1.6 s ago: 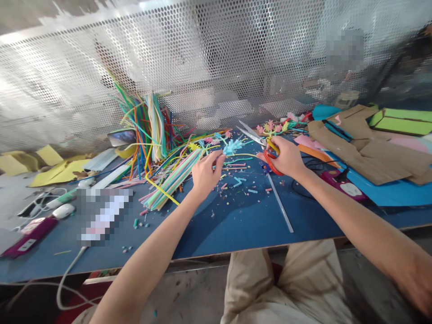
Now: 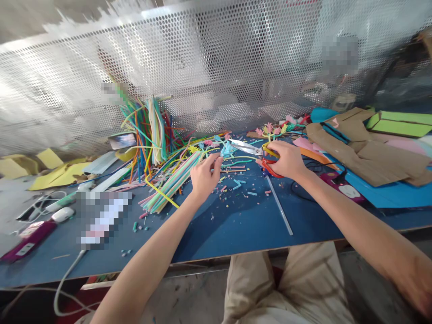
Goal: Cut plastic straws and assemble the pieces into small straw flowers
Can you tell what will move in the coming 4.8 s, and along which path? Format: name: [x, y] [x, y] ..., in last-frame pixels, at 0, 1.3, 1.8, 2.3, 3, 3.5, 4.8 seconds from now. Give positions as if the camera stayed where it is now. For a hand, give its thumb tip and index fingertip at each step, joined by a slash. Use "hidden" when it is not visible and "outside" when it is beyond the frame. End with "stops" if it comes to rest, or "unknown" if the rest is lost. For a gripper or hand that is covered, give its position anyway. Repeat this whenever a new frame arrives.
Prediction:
left hand: [221, 159]/[221, 158] [220, 158]/[220, 157] [220, 158]/[220, 157] [220, 158]/[220, 157] [217, 157]/[220, 162] [216, 157]/[219, 164] [214, 157]/[218, 166]

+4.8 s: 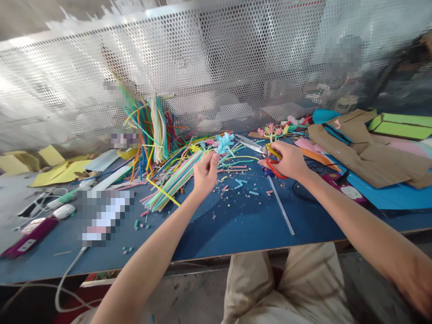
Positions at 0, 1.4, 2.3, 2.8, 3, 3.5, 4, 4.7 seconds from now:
scissors with red and yellow handles: [265, 151] [264, 154] [264, 158] [270, 147] [270, 150] [275, 153] stops
light blue straw flower: [225, 143] [228, 149] [227, 151] [232, 150] [235, 152] [235, 155] [235, 155] [238, 153]
left hand: [217, 156]/[220, 165] [220, 159]/[220, 171] [218, 162]/[220, 168] [219, 162]/[223, 157] [222, 163]/[225, 158] [221, 162]/[225, 157] [222, 163]/[226, 157] [224, 163]/[230, 159]
right hand: [261, 163]/[273, 157] [259, 168]/[270, 158] [264, 166]/[279, 167] [262, 163]/[279, 159] [263, 167]/[277, 158] [273, 169]/[279, 156] [272, 169]/[284, 160] [269, 169]/[289, 162]

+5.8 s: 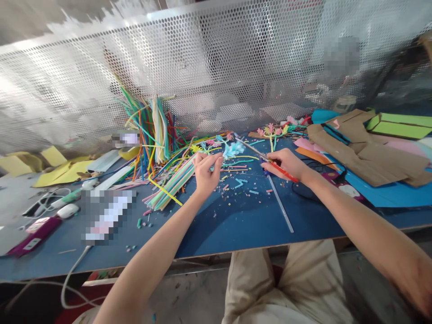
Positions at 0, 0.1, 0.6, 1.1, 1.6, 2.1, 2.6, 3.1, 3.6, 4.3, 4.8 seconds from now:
scissors with red and yellow handles: [266, 158] [266, 149] [289, 144] [292, 151] stops
light blue straw flower: [233, 150] [234, 150] [243, 161] [245, 165] [247, 167] [250, 168] [248, 167] stops
left hand: [222, 159]/[224, 157] [223, 159]/[225, 157] [232, 164]/[234, 163] [235, 167]/[235, 165] [238, 167]/[238, 168] [240, 171]/[241, 167] [237, 168]/[239, 168] [237, 169]/[239, 168] stops
right hand: [263, 166]/[277, 169] [265, 160]/[279, 164] [287, 153]/[294, 144] [249, 172]/[242, 153] [245, 177]/[236, 160] [246, 174]/[240, 166] [249, 174]/[243, 165] [249, 170]/[244, 166] [249, 169]/[246, 160] [248, 169]/[247, 167] [246, 167]/[248, 167]

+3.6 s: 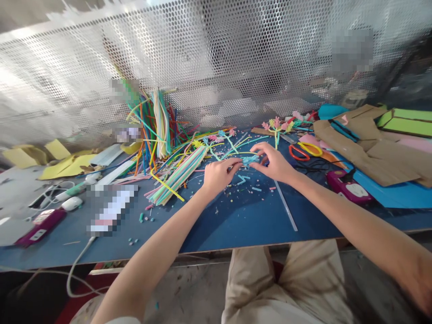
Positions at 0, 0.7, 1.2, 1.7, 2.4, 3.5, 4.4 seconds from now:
right hand: [252, 166]/[249, 156] [251, 165]/[250, 164] [250, 163]/[251, 163] [251, 162]/[253, 162] [252, 161]/[251, 162] [256, 164]/[250, 149] [251, 172]/[247, 168]

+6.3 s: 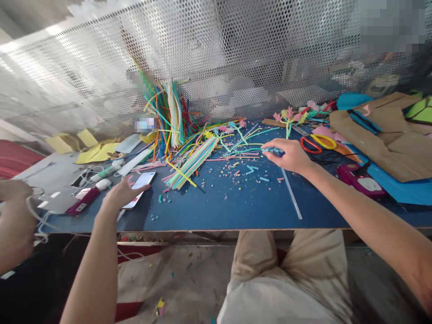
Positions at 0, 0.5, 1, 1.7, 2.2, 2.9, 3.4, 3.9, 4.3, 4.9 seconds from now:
light blue straw flower: [273, 151] [273, 152] [273, 146] [276, 145] [283, 137] [277, 143] [269, 152] [269, 153] [266, 147] [263, 147]
right hand: [267, 154]/[261, 150] [266, 155]/[261, 151] [267, 151]/[263, 142] [268, 148]/[265, 143] [277, 140]/[274, 136] [270, 145]/[268, 143] [261, 156]/[259, 149] [263, 158]/[260, 150] [269, 154]/[264, 141] [270, 151]/[266, 145]

